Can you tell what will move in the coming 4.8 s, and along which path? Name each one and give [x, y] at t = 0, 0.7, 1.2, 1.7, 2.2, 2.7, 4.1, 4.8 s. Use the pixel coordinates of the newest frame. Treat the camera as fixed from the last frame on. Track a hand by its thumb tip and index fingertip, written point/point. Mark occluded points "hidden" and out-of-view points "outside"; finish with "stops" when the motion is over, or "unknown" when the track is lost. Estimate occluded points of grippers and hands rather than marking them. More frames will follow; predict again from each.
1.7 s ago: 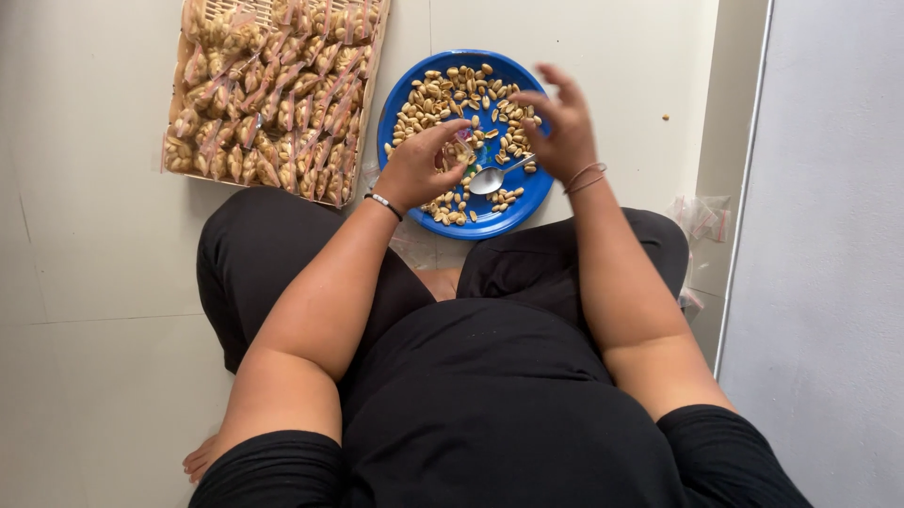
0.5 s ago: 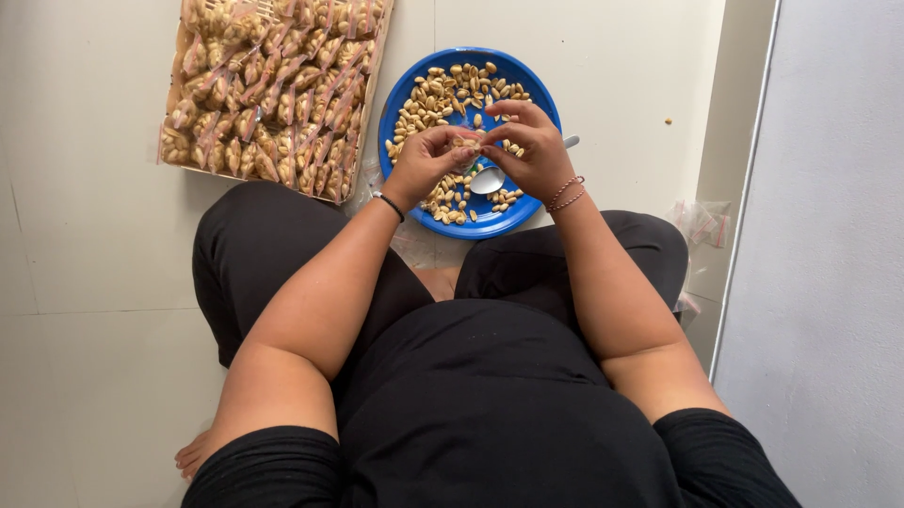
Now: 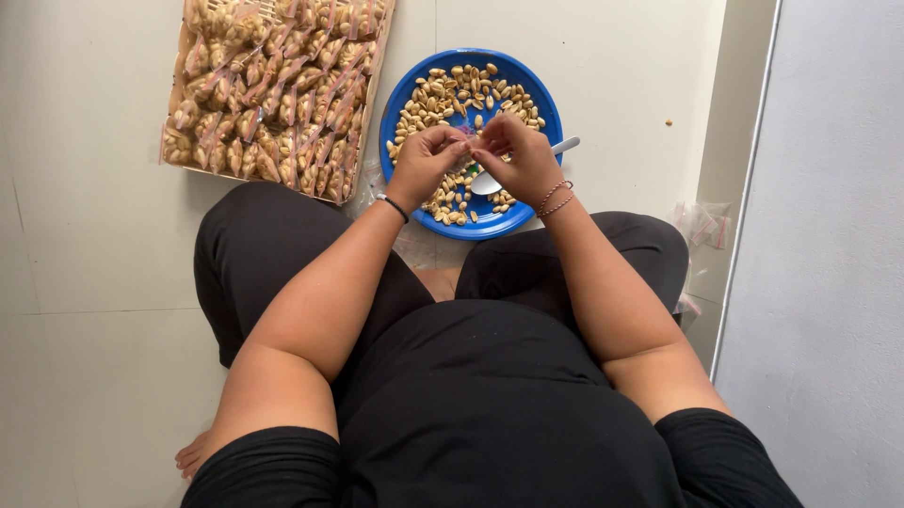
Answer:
small clear plastic bag of peanuts: [465, 155] [467, 151] [471, 152] [470, 144] outside outside stops
left hand: [466, 144]/[468, 139] [470, 142]/[472, 136] [476, 146]/[476, 145] [458, 132]/[461, 130] outside [354, 36]/[348, 28] [451, 144]/[446, 144] [437, 137]/[438, 142]
right hand: [475, 152]/[481, 140] [482, 148]/[483, 146] [478, 148]/[482, 149] [488, 138]/[508, 155] [500, 137]/[508, 147] [469, 172]/[475, 172] [480, 139]/[469, 131] [483, 126]/[492, 120]

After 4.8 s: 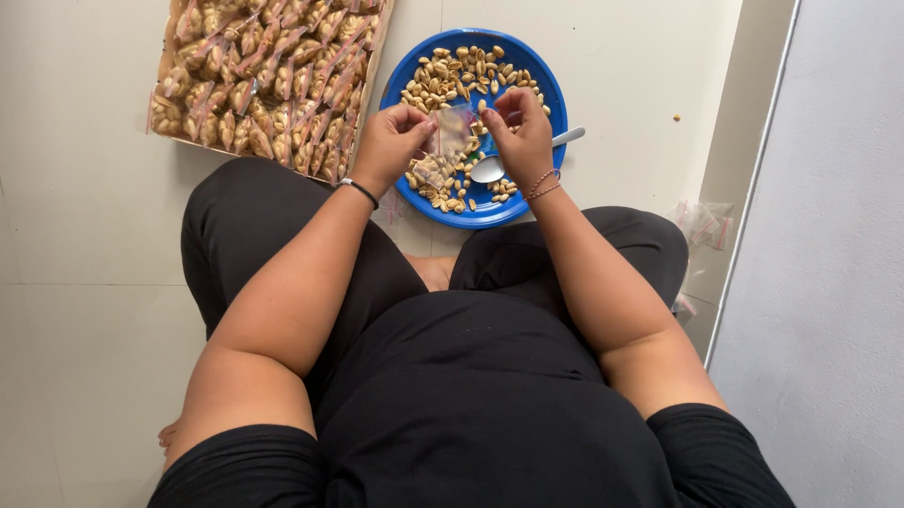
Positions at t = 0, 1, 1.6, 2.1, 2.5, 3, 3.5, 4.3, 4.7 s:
small clear plastic zip bag: [444, 145] [440, 166] [438, 147] [438, 150] [433, 153] [433, 150] [434, 149] [431, 146] [436, 154]
metal spoon: [524, 154] [524, 154] [524, 154] [524, 154] [524, 154] [540, 115] [544, 86] [496, 106] [532, 89]
left hand: [431, 126]/[431, 131] [434, 152]/[427, 156] [450, 167]/[455, 113] [450, 161]/[452, 128] [434, 141]/[431, 103] [437, 147]/[433, 104] [437, 140]/[429, 97] [437, 144]/[427, 93] [438, 136]/[429, 101]
right hand: [480, 116]/[489, 110] [457, 146]/[455, 145] [462, 160]/[461, 155] [465, 158]/[452, 146] [573, 123]/[596, 106] [559, 78]/[563, 78] [560, 71]/[557, 78] [523, 90]/[509, 98] [579, 62]/[554, 79]

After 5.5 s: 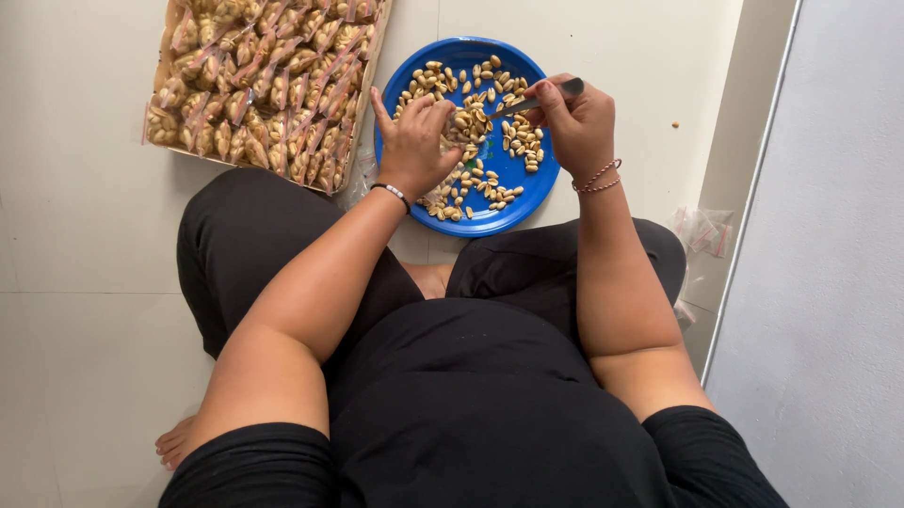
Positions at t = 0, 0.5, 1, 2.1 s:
small clear plastic zip bag: [446, 155] [462, 144] [463, 139] [458, 144]
metal spoon: [514, 109] [513, 113] [524, 116] [505, 132]
left hand: [457, 145]/[453, 111] [476, 143]/[468, 102] [475, 136]/[466, 100] [470, 142]/[464, 103]
right hand: [539, 85]/[530, 91] [530, 94]/[528, 102] [537, 98]/[539, 108] [514, 122]/[521, 126]

